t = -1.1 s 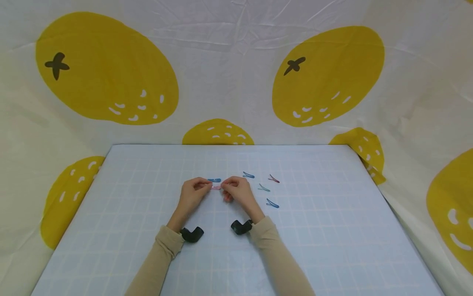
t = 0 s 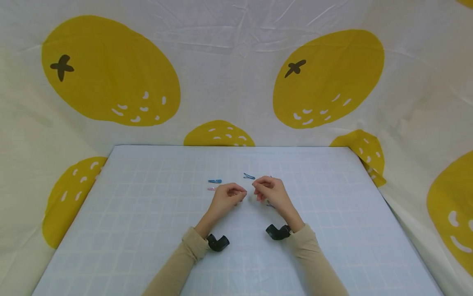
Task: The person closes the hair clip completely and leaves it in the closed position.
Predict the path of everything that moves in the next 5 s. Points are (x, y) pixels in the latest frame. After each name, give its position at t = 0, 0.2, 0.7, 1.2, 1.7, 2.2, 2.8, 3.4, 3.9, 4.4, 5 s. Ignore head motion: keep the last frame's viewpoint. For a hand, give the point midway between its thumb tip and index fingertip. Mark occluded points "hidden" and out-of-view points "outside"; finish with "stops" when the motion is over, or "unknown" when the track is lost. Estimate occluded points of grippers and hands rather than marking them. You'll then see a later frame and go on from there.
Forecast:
left hand: (245, 195) (252, 196) (265, 201) (269, 204) (267, 206) (268, 209) stops
right hand: (253, 186) (263, 186) (280, 193) (280, 201) (277, 206) stops

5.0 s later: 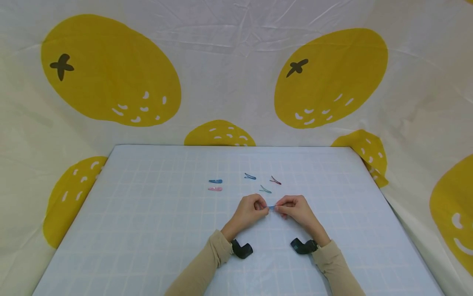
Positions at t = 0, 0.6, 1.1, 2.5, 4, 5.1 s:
blue snap hair clip: (271, 207) (270, 205) (268, 206) (237, 199) stops
left hand: (266, 210) (266, 209) (263, 208) (233, 202) stops
right hand: (275, 209) (274, 207) (271, 208) (241, 201) stops

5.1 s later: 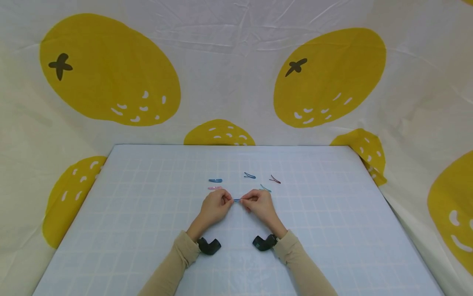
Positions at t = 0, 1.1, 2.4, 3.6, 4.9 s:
blue snap hair clip: (236, 200) (237, 198) (229, 196) (215, 195) (214, 196)
left hand: (231, 203) (231, 200) (222, 198) (206, 197) (206, 196)
right hand: (241, 202) (240, 200) (232, 197) (219, 195) (218, 196)

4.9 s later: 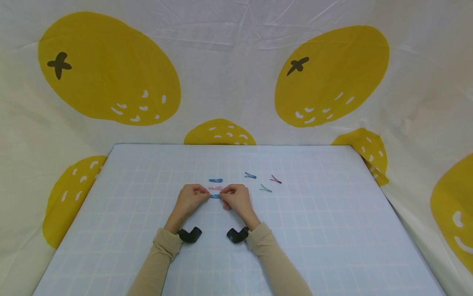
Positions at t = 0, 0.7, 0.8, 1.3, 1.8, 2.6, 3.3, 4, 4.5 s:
left hand: (207, 196) (206, 194) (208, 193) (220, 189) (237, 187) (259, 183) (262, 188) (262, 193) (263, 195)
right hand: (219, 196) (219, 194) (218, 194) (226, 188) (244, 180) (269, 175) (270, 191) stops

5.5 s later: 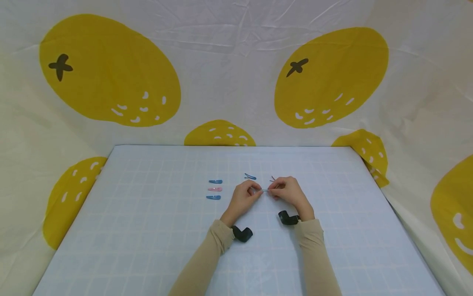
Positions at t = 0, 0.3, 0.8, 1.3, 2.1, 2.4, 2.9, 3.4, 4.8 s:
light teal snap hair clip: (265, 190) (264, 189) (259, 187) (253, 188) (241, 198) (240, 203) stops
left hand: (261, 192) (259, 190) (255, 190) (249, 190) (237, 200) (236, 206) stops
right hand: (269, 191) (267, 190) (262, 189) (257, 189) (244, 199) (244, 203) stops

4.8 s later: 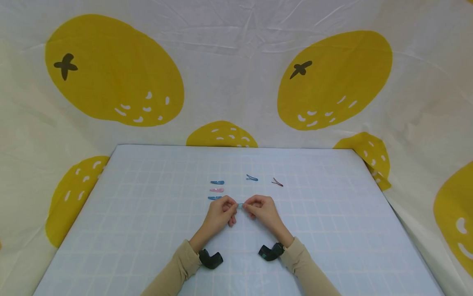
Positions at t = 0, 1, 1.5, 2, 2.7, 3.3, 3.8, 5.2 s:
light teal snap hair clip: (240, 206) (240, 206) (240, 204) (240, 203) (240, 202) (241, 200) (240, 195) (238, 181)
left hand: (237, 209) (236, 208) (236, 207) (236, 206) (235, 204) (235, 202) (234, 196) (230, 181)
right hand: (244, 208) (243, 207) (244, 206) (245, 205) (246, 204) (246, 201) (246, 197) (243, 182)

